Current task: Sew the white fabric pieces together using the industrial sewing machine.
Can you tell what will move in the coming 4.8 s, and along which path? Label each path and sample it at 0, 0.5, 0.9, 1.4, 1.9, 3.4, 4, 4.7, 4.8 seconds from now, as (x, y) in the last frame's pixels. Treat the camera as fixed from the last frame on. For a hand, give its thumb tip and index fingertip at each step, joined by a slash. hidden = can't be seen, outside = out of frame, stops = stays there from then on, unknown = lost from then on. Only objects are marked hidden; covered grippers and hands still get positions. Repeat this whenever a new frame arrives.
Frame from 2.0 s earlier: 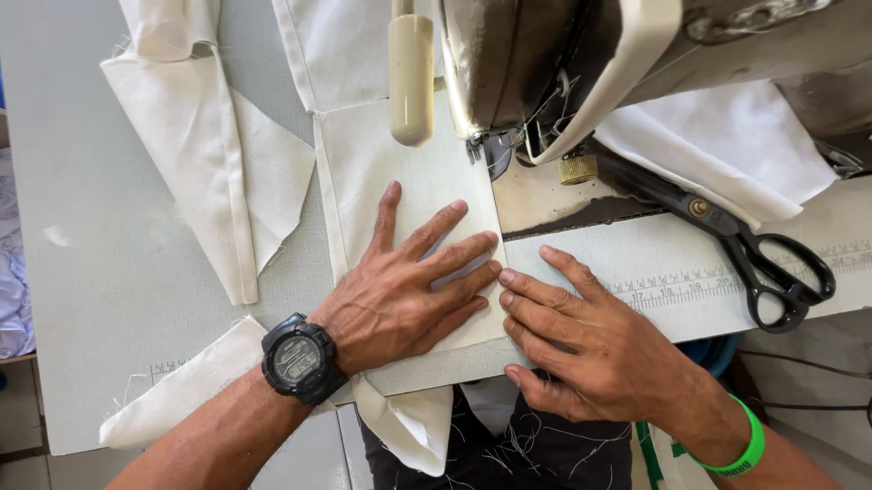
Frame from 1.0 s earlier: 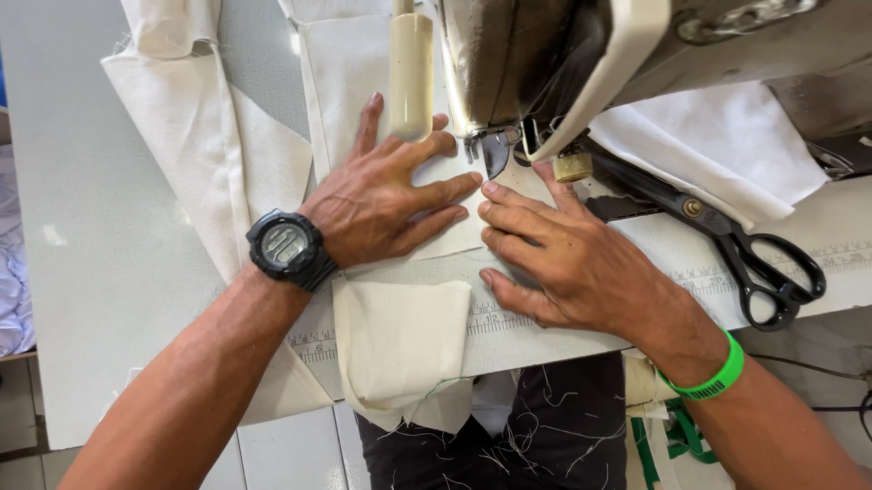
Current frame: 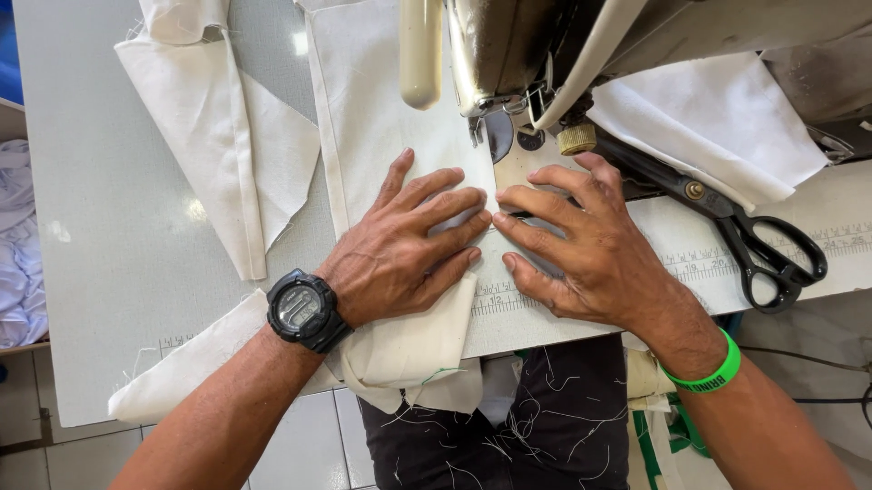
white fabric piece: (402, 136) (398, 128) (386, 102) (384, 81) (379, 68) (373, 100) stops
white fabric piece with green thread: (409, 340) (409, 340) (409, 340) (409, 340) (409, 340) (384, 314) (427, 386) (494, 433) (483, 420)
white fabric piece: (443, 392) (443, 392) (443, 392) (443, 392) (443, 392) (415, 468) outside outside outside
left hand: (478, 253)/(489, 222) (477, 250)/(489, 222) (469, 223)/(482, 194) (468, 211)/(482, 179) (463, 198)/(472, 148) (407, 428)/(365, 429) outside outside outside
right hand: (505, 252)/(496, 218) (500, 250)/(493, 216) (494, 226)/(486, 186) (502, 205)/(488, 170) (500, 213)/(495, 153) (409, 439)/(401, 412) (541, 480)/(519, 401) (500, 461)/(423, 365) (479, 453)/(433, 364)

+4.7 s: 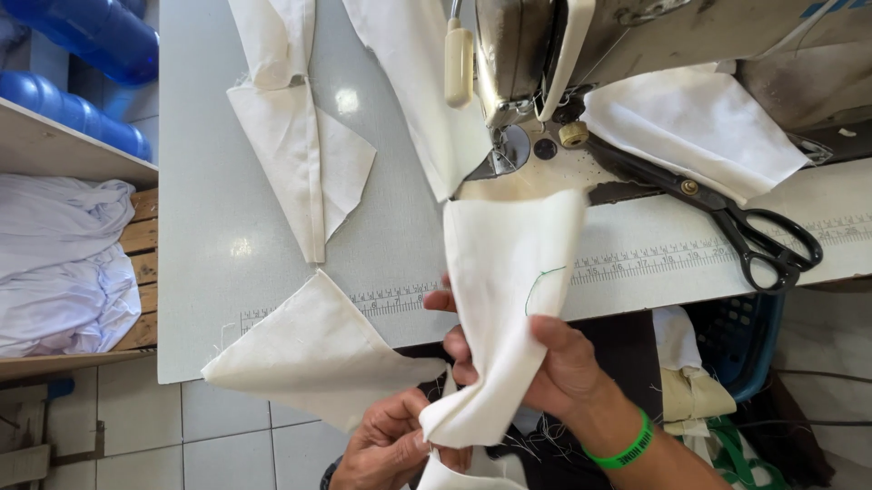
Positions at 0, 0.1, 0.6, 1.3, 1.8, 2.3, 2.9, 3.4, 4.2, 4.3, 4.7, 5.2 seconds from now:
white fabric piece with green thread: (507, 293) (499, 289) (489, 241) (473, 272) (474, 251) (475, 265) (484, 256) (477, 258) (489, 265) (485, 265) stops
white fabric piece: (470, 474) (471, 470) (482, 399) stops
left hand: (424, 435)/(433, 439) (403, 425)/(418, 422) (435, 309)/(416, 263) (516, 183)/(531, 153) (511, 241)/(522, 199) (460, 156)/(479, 134) (447, 133)/(461, 136) (506, 179)/(510, 166) (476, 177)/(471, 186) (474, 170)/(459, 189) (451, 172)/(463, 181) (466, 177)/(467, 180)
right hand: (513, 323)/(451, 279) (496, 328)/(460, 281) (551, 284)/(551, 287) (487, 337)/(482, 276) (506, 310)/(506, 258) (491, 339)/(484, 285) (506, 331)/(512, 256) (513, 322)/(517, 261) (509, 249)/(502, 248) (508, 253)/(504, 257) (511, 254)/(513, 224) (509, 259)/(512, 239)

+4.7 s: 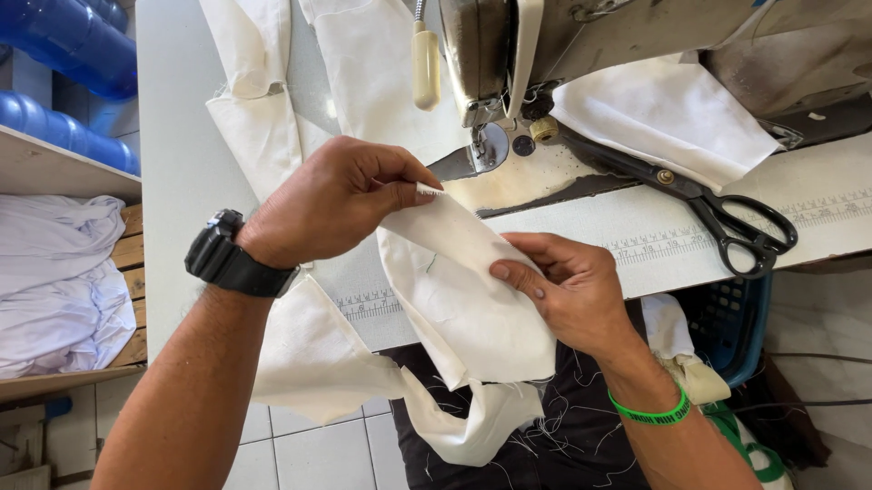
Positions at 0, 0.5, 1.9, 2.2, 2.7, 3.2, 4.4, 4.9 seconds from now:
white fabric piece with green thread: (463, 289) (460, 285) (461, 287) (461, 283) (460, 280) (452, 274) (454, 285) (440, 280)
left hand: (427, 194)/(441, 201) (441, 198)/(443, 201) (437, 198)/(448, 199) (425, 197)/(446, 197) (414, 192)/(439, 204) (443, 187)/(438, 170) (482, 178)/(483, 169) (475, 173)/(464, 146)
right hand: (494, 270)/(495, 239) (492, 276)/(494, 256) (499, 267)/(500, 249) (504, 263)/(506, 247) (509, 268)/(515, 258) (492, 268)/(504, 264) (495, 268)/(497, 248) (488, 266)/(484, 252)

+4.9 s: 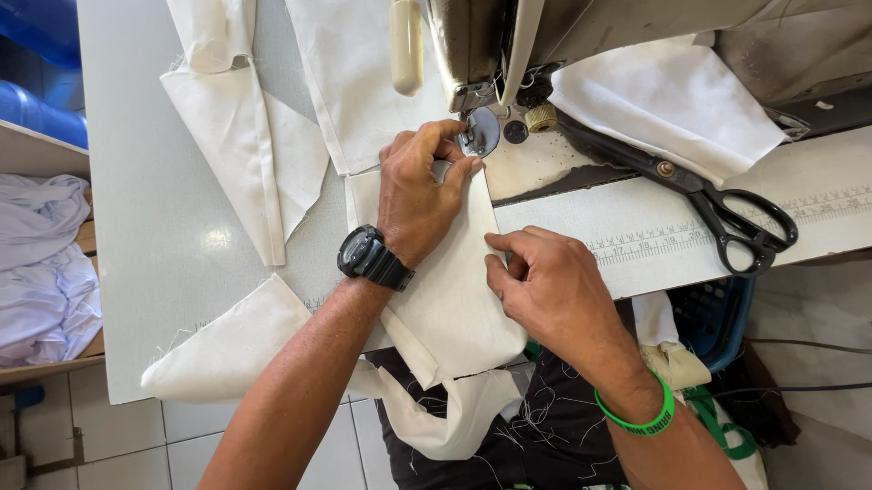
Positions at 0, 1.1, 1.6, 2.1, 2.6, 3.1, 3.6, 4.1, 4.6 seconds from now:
black tailor scissors: (679, 178) (679, 178) (679, 178) (679, 178) (679, 178) (679, 178) (679, 178) (682, 191) (697, 174)
left hand: (475, 158)/(465, 129) (473, 205)/(480, 196) (491, 218)/(480, 195) (497, 220)/(475, 197) (490, 215)/(473, 188) (492, 207)/(473, 182) stops
right hand: (490, 258)/(485, 243) (485, 268)/(489, 261) (501, 267)/(496, 260) (514, 183)/(485, 161) (527, 199)/(481, 152) (521, 188)/(480, 147) (548, 192)/(527, 152) (655, 190)/(661, 165) (774, 180)/(796, 145)

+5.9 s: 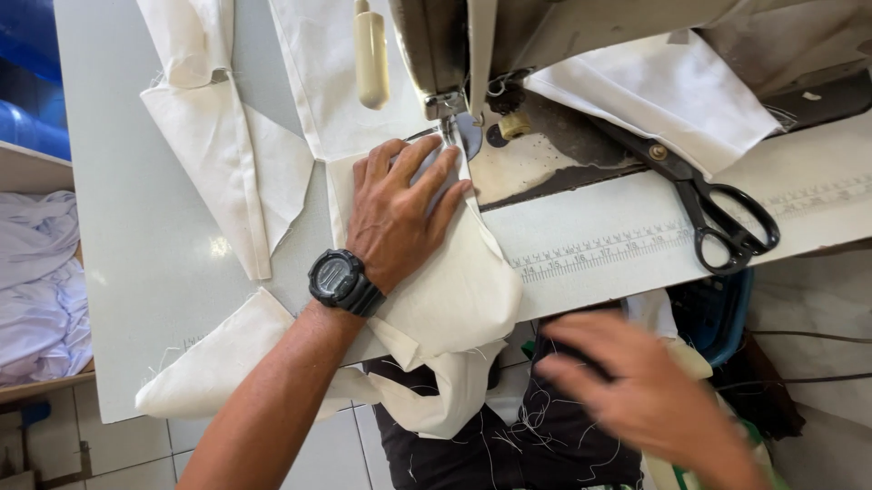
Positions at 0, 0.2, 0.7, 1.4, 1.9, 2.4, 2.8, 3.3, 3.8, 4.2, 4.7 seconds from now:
white fabric piece with green thread: (420, 248) (422, 240) (426, 230) (434, 237) (437, 242) (442, 243) (436, 239) (429, 242) (427, 235) (430, 245) (426, 249)
left hand: (469, 189)/(457, 161) (472, 241)/(467, 216) (487, 300)/(494, 291) (486, 297)/(501, 282) (498, 247)/(510, 237) (504, 257)/(508, 253) (504, 260)/(501, 250) (509, 295)/(504, 275) (503, 301)/(501, 279) (504, 314)/(505, 286) (500, 320)/(497, 294)
right hand: (557, 351)/(559, 310) (500, 351)/(491, 308) (499, 357)/(474, 353) (529, 321)/(536, 319) (542, 324)/(537, 315) (524, 298)/(545, 276) (530, 294)/(524, 286) (521, 297)/(516, 283) (518, 308)/(510, 283) (493, 351)/(507, 302) (491, 359)/(509, 308)

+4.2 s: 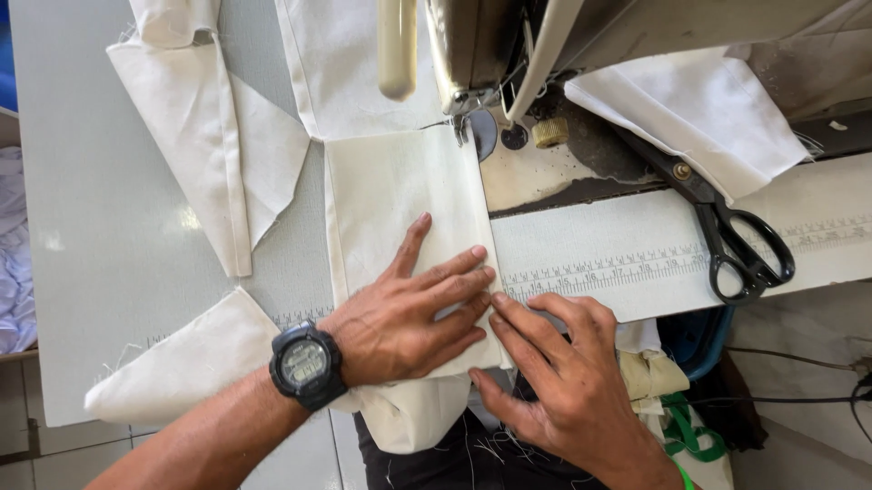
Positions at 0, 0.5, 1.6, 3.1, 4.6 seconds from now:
white fabric piece with green thread: (411, 252) (408, 256) (399, 155) (404, 149) (404, 136)
left hand: (484, 330)/(488, 300) (480, 337)/(478, 309) (467, 233)/(471, 205) (481, 222)/(490, 215) (478, 268)/(489, 229)
right hand: (470, 369)/(489, 319) (468, 377)/(490, 324) (450, 267)/(478, 220) (496, 228)/(501, 225) (524, 251)/(499, 226)

